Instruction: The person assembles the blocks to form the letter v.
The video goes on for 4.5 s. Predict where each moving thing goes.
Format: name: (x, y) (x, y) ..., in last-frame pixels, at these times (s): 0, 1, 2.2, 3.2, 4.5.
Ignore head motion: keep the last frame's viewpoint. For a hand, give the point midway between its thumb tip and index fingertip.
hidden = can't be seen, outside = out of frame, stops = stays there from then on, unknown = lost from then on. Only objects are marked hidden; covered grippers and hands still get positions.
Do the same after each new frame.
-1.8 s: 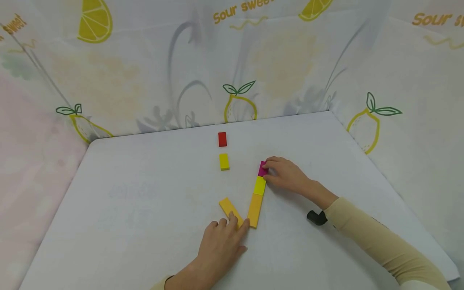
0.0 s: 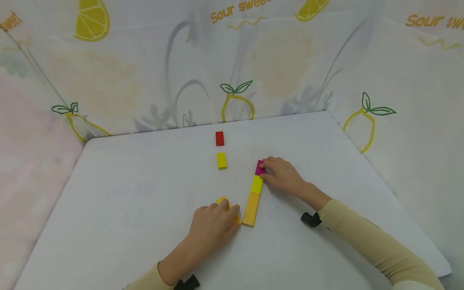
left hand: (233, 220) (221, 186) (215, 167) stops

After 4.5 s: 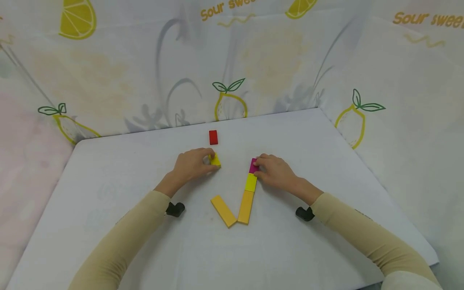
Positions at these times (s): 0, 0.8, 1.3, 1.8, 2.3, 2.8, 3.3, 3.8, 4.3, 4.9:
small yellow block: (215, 160) (211, 167) (211, 171) (212, 179) (211, 183) (210, 187) stops
left hand: (211, 164) (206, 171) (206, 176) (207, 185) (207, 187) (206, 191) (206, 191) (205, 193) stops

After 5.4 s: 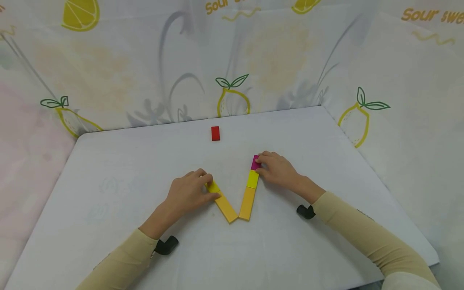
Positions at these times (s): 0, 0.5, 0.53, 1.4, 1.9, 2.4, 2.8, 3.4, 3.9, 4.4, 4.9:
left hand: (210, 194) (210, 194) (210, 194) (208, 187) (207, 174) (206, 159) (206, 150) (203, 141) (205, 137) (208, 135) (211, 135)

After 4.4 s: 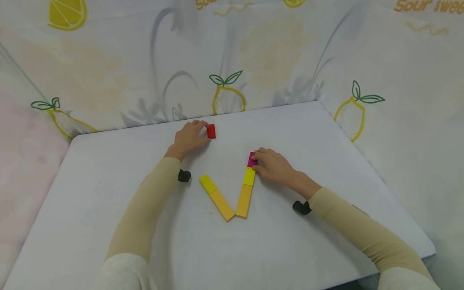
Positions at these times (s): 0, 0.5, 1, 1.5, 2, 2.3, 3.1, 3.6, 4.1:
small red block: (212, 131) (212, 131) (212, 131) (211, 131) (210, 133) (209, 135) (202, 139) (200, 146) (198, 151)
left hand: (203, 133) (206, 133) (207, 134) (206, 135) (205, 137) (204, 139) (196, 144) (194, 150) (192, 155)

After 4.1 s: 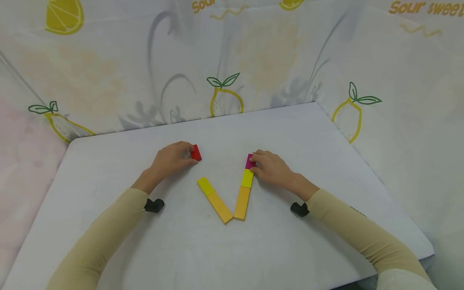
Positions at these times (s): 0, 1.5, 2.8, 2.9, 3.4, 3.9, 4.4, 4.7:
small red block: (196, 153) (195, 165) (198, 171) stops
left hand: (190, 157) (189, 171) (191, 177) (191, 177) (191, 177) (194, 180) stops

